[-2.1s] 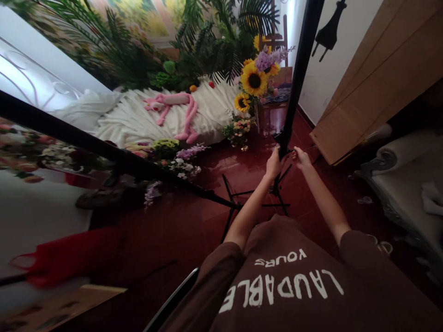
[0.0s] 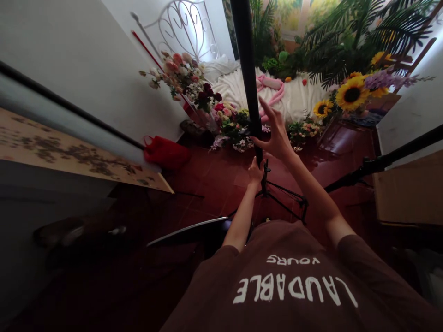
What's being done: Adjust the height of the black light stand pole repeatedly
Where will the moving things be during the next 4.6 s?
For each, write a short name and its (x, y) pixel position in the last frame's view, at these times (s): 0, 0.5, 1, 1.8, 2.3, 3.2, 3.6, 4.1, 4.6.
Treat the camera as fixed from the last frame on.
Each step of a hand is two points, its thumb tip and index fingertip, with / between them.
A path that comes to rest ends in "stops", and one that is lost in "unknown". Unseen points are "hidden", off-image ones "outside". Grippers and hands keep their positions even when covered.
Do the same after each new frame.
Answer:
black light stand pole: (374, 166) (374, 166) (374, 166) (374, 166) (374, 166) (374, 166) (379, 157) (381, 155) (385, 152)
black light stand pole: (256, 127) (255, 134) (256, 138) (257, 140) (257, 142) (259, 129) stops
right hand: (255, 139)/(256, 111) (254, 152)/(246, 143) (252, 154)/(248, 149) (266, 169)/(268, 176) (268, 171)/(266, 167) (372, 180)/(356, 185) (365, 182)/(364, 184) (362, 184)/(361, 178) (364, 165)/(361, 167)

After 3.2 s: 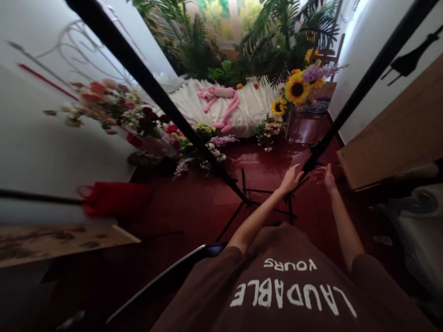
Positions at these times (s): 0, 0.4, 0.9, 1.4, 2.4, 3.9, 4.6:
black light stand pole: (325, 142) (326, 138) (327, 136) (329, 133) (326, 136) (327, 145) (327, 145)
left hand: (303, 172)/(300, 165) (317, 164)/(314, 157) (316, 164)/(314, 157) (313, 166)/(312, 156) (317, 160)/(313, 157) (234, 180)/(227, 178) (227, 174)/(226, 174)
right hand: (327, 160)/(317, 168) (322, 163)/(323, 165) (319, 166)/(318, 161) (315, 150)/(315, 151) (328, 163)/(325, 159) (296, 185)/(297, 185) (234, 178)/(242, 183)

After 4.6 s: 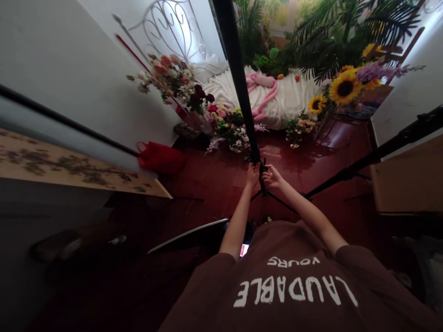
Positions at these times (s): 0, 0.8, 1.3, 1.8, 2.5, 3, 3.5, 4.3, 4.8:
black light stand pole: (374, 157) (374, 157) (374, 157) (374, 157) (374, 157) (380, 148) stops
black light stand pole: (251, 134) (249, 133) (248, 124) (247, 121) stops
left hand: (259, 161)/(257, 161) (257, 155)/(253, 153) (252, 138)/(251, 133) (253, 137)/(252, 133) (286, 173)/(275, 163) (346, 174)/(346, 163) (354, 170)/(355, 164) (354, 171)/(354, 164) (357, 174)/(354, 160)

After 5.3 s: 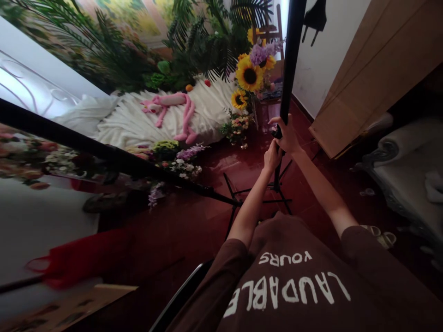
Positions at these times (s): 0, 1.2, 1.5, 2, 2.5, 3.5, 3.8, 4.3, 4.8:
black light stand pole: (284, 120) (284, 120) (284, 121) (285, 130) stops
black light stand pole: (133, 165) (133, 165) (133, 165) (133, 165) (135, 164) (126, 165) (102, 167) (127, 167) (126, 173)
left hand: (281, 147)/(278, 138) (283, 146)/(278, 140) (281, 148)/(278, 141) (224, 200)/(215, 203) (191, 187)/(195, 184) (191, 186)/(194, 185) (191, 186)/(194, 185) (196, 187)/(193, 184) unknown
right hand: (274, 132)/(271, 123) (289, 141)/(293, 139) (290, 141)/(292, 141) (275, 169)/(276, 171) (236, 191)/(239, 192) (199, 187)/(205, 181) (123, 185)/(82, 158) (172, 187)/(147, 183) (184, 192)/(166, 188)

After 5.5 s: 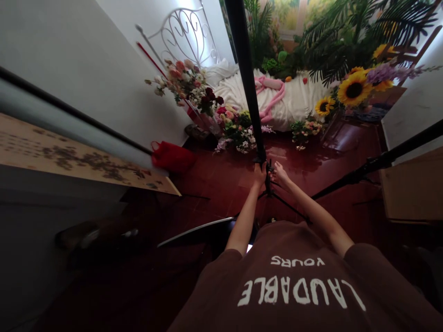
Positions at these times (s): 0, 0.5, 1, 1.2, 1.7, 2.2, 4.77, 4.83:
black light stand pole: (376, 164) (376, 164) (376, 164) (376, 164) (382, 155) (385, 152) (385, 157) (385, 157)
left hand: (265, 161)/(264, 161) (265, 161)/(264, 160) (272, 178)/(268, 176) (289, 185)/(286, 183) (361, 178)/(360, 169) (364, 178)/(363, 169) (322, 191)/(324, 194) (305, 181)/(306, 184)
right hand: (273, 164)/(274, 162) (269, 170)/(274, 167) (303, 185)/(299, 181) (336, 191)/(334, 189) (370, 177)/(365, 181) (365, 180)/(371, 180) (332, 192)/(334, 198) (327, 195)/(329, 199)

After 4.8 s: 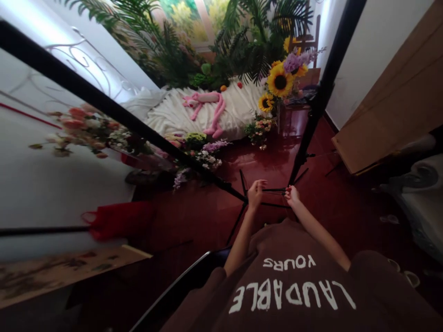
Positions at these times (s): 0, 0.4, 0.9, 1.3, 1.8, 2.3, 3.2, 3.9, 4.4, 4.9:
black light stand pole: (183, 158) (185, 161) (183, 160) (182, 158) (179, 158) (168, 155) (169, 156) (168, 152) stops
left hand: (260, 182)/(264, 183) (219, 174)/(220, 177) (218, 176)/(220, 179) (218, 177)/(219, 178) (213, 175)/(211, 176) (192, 163)/(190, 159) (194, 163)/(194, 160) (258, 178)/(256, 172) (303, 155)/(301, 148) (305, 154)/(301, 150)
right hand: (287, 183)/(290, 186) (267, 197)/(267, 197) (227, 181)/(226, 190) (221, 184)/(226, 186) (227, 185)/(225, 185) (221, 183)/(225, 191) (225, 184)/(222, 183) (293, 183)/(291, 182) (313, 150)/(312, 160) (309, 153)/(310, 156)

